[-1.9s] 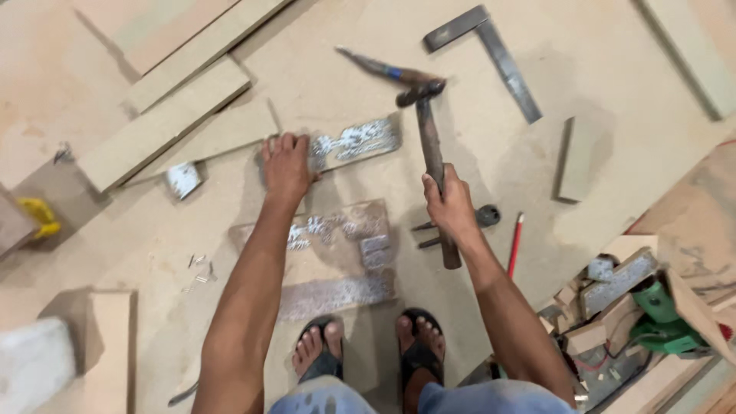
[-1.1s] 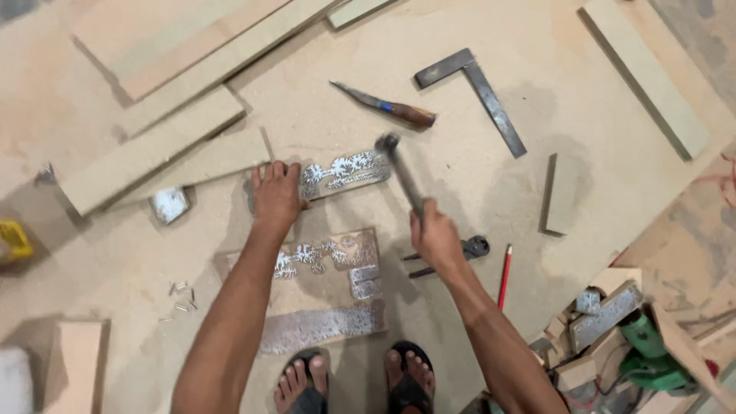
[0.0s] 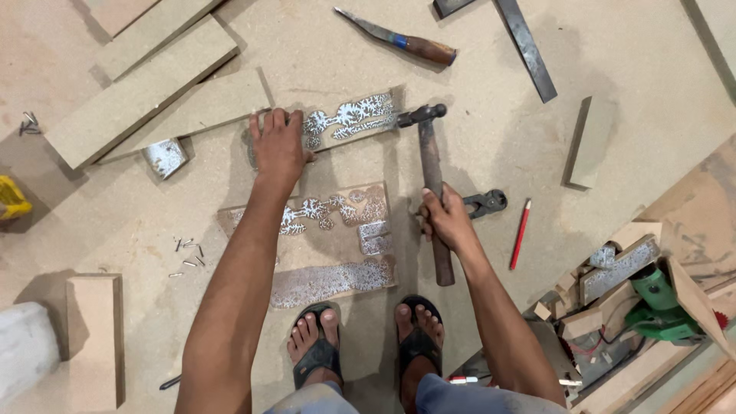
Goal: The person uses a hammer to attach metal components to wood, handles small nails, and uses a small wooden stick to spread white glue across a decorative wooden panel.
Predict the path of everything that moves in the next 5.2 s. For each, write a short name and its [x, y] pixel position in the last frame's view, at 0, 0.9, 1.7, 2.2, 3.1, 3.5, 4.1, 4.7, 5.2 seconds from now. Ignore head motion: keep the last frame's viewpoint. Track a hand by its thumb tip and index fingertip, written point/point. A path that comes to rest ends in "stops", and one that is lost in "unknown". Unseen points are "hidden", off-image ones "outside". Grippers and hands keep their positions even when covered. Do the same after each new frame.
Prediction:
ball-peen hammer with wooden handle: [432, 178] [452, 164] [437, 143] [470, 165] [476, 168] stops
long wooden block with floral metal plate: [330, 127] [329, 130] [325, 129] [333, 133] [324, 126] [337, 124] [370, 135] [551, 191] [673, 292]
small wooden block with patterned metal plate: [166, 158] [166, 158] [166, 158] [166, 158] [166, 158] [166, 158] [166, 158] [166, 158] [258, 152]
left hand: [312, 160]/[299, 113] [311, 161]/[297, 114] [310, 155]/[295, 110] [312, 156]/[298, 113] [311, 164]/[285, 119] [326, 158]/[298, 130] [381, 199]/[343, 128] [243, 156]/[188, 137] unknown
right hand: [425, 188]/[425, 197] [433, 186]/[436, 188] [429, 175]/[444, 167] [449, 195]/[457, 190] [474, 187]/[490, 165] [414, 133]/[420, 112] [526, 160]/[518, 147] [583, 197]/[539, 181] [655, 283]/[647, 295]

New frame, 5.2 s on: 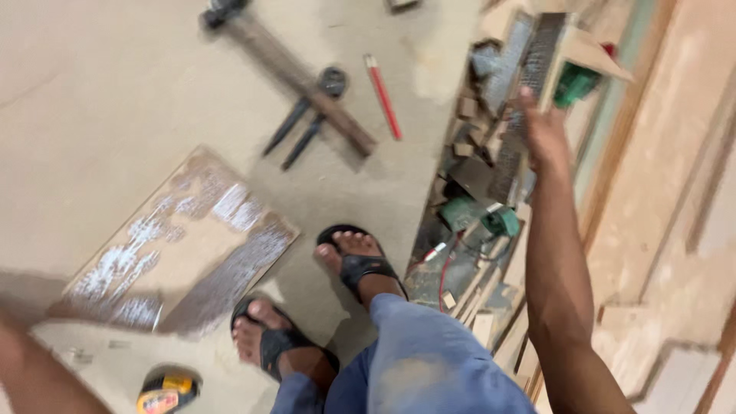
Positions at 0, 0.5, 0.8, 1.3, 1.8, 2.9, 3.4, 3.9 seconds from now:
ball-peen hammer with wooden handle: [287, 75] [287, 75] [287, 75] [283, 86] [235, 141] [189, 165] [198, 134] [186, 171]
long wooden block with floral metal plate: [529, 103] [471, 104] stops
small wooden block with patterned metal plate: outside [55, 200] [73, 169] [67, 176] [81, 182] [86, 177] [79, 173] [86, 175]
right hand: [524, 92]/[527, 102] [536, 72]/[529, 80] [330, 92]/[343, 60] [293, 107]/[306, 98] [248, 176]/[240, 145] [211, 183]/[164, 139] [228, 174]/[202, 124] [214, 189]/[168, 149]

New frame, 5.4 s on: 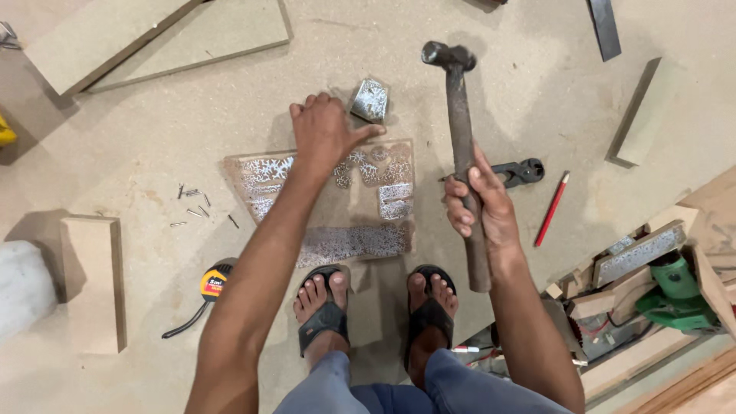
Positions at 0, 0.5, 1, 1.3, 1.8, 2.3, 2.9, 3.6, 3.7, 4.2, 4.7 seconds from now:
ball-peen hammer with wooden handle: [463, 155] [459, 161] [431, 150] [427, 148] [414, 132] [428, 140] [414, 143] [427, 140] [409, 142] [424, 117] [417, 119]
left hand: [381, 136]/[337, 113] [375, 126]/[331, 92] [370, 134]/[342, 86] [382, 129]/[342, 99] [378, 130]/[346, 88] [373, 128]/[349, 83] [372, 128]/[349, 83] [371, 131]/[347, 87] [371, 134]/[346, 89] [368, 124]/[346, 80] [368, 125]/[347, 80]
right hand: [476, 170]/[467, 131] [469, 180]/[462, 144] [429, 174]/[450, 126] [421, 175]/[444, 130] [415, 167]/[425, 127] [426, 177]/[439, 146] [419, 178]/[429, 139] [425, 177]/[442, 146] [414, 175]/[422, 138] [429, 155]/[439, 107] [425, 159]/[437, 120]

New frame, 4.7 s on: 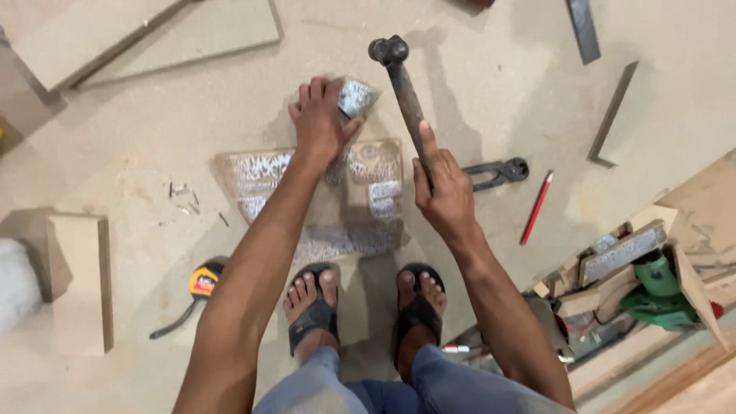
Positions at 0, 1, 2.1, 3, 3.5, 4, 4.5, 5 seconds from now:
ball-peen hammer with wooden handle: [412, 121] [424, 133] [447, 134] [461, 132] stops
small wooden block with patterned metal plate: [355, 98] [362, 93] [361, 101] [421, 152] [626, 236] hidden hidden hidden
left hand: [364, 128]/[344, 83] [366, 121]/[342, 84] [367, 123]/[342, 87] [415, 184]/[393, 109] [316, 173]/[316, 179] [234, 197]/[255, 214] [214, 237]/[204, 232] [22, 322]/[1, 322]
right hand: [419, 161]/[431, 122] [421, 169]/[433, 152] [432, 177]/[448, 166] [463, 142]/[429, 135] [675, 248]/[625, 220] [428, 125]/[416, 103] [239, 228]/[218, 194] [249, 221]/[235, 219]

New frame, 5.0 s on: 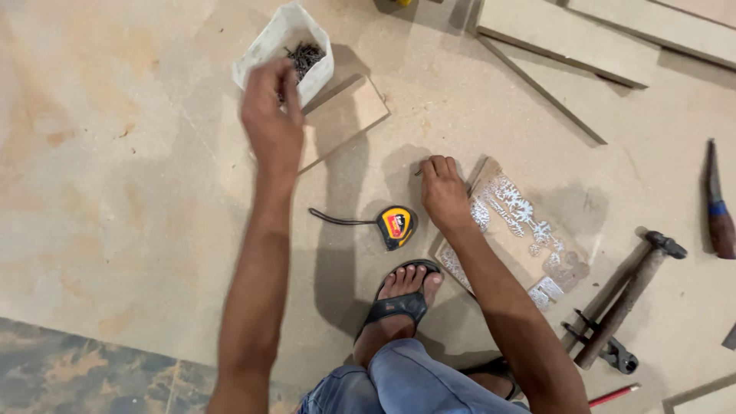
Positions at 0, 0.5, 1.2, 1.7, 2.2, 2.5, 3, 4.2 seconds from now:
bunch of loose small nails: [441, 149] [441, 149] [425, 158] [425, 157] [434, 160] [436, 164] [428, 158] [404, 157]
left hand: [291, 75]/[288, 60] [414, 175]/[412, 158] [414, 167]/[416, 159] [400, 171]/[404, 159] [408, 160]/[414, 151] [421, 174]/[419, 168] [412, 174]/[412, 161] [387, 156]/[380, 145]
right hand: [427, 178]/[423, 167] [452, 159]/[446, 147] [433, 170]/[437, 164] [438, 165]/[427, 152] [460, 157]/[450, 150] [453, 198]/[447, 193] [438, 169]/[436, 151] [422, 162]/[422, 152]

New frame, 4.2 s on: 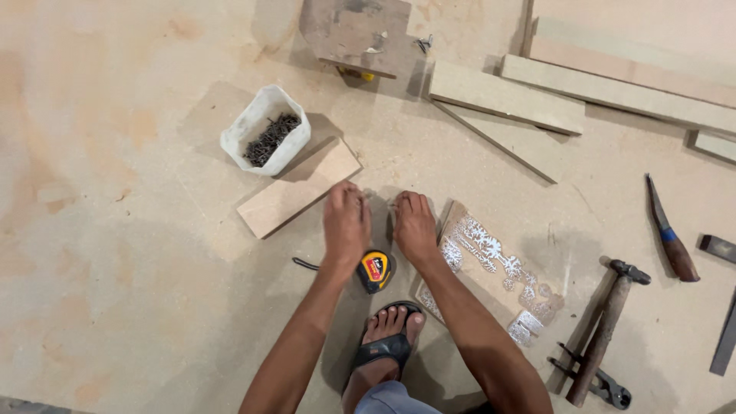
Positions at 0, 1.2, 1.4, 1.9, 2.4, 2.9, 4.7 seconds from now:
white plastic tub of nails: [266, 130] [195, 60] [209, 63] stops
small cluster of dark nails: [423, 44] [423, 44] [423, 44] [399, 81] [380, 110] [430, 118] hidden
left hand: [365, 203]/[359, 193] [237, 115]/[232, 84] [353, 154]/[345, 131] [354, 142]/[344, 127] [354, 143]/[343, 127] [362, 154]/[352, 134] [326, 166]/[305, 149]
right hand: [397, 209]/[397, 200] [430, 117]/[425, 114] [450, 79]/[452, 67] [457, 49]/[452, 42] [403, 137]/[399, 126] [450, 131]/[440, 124] unknown

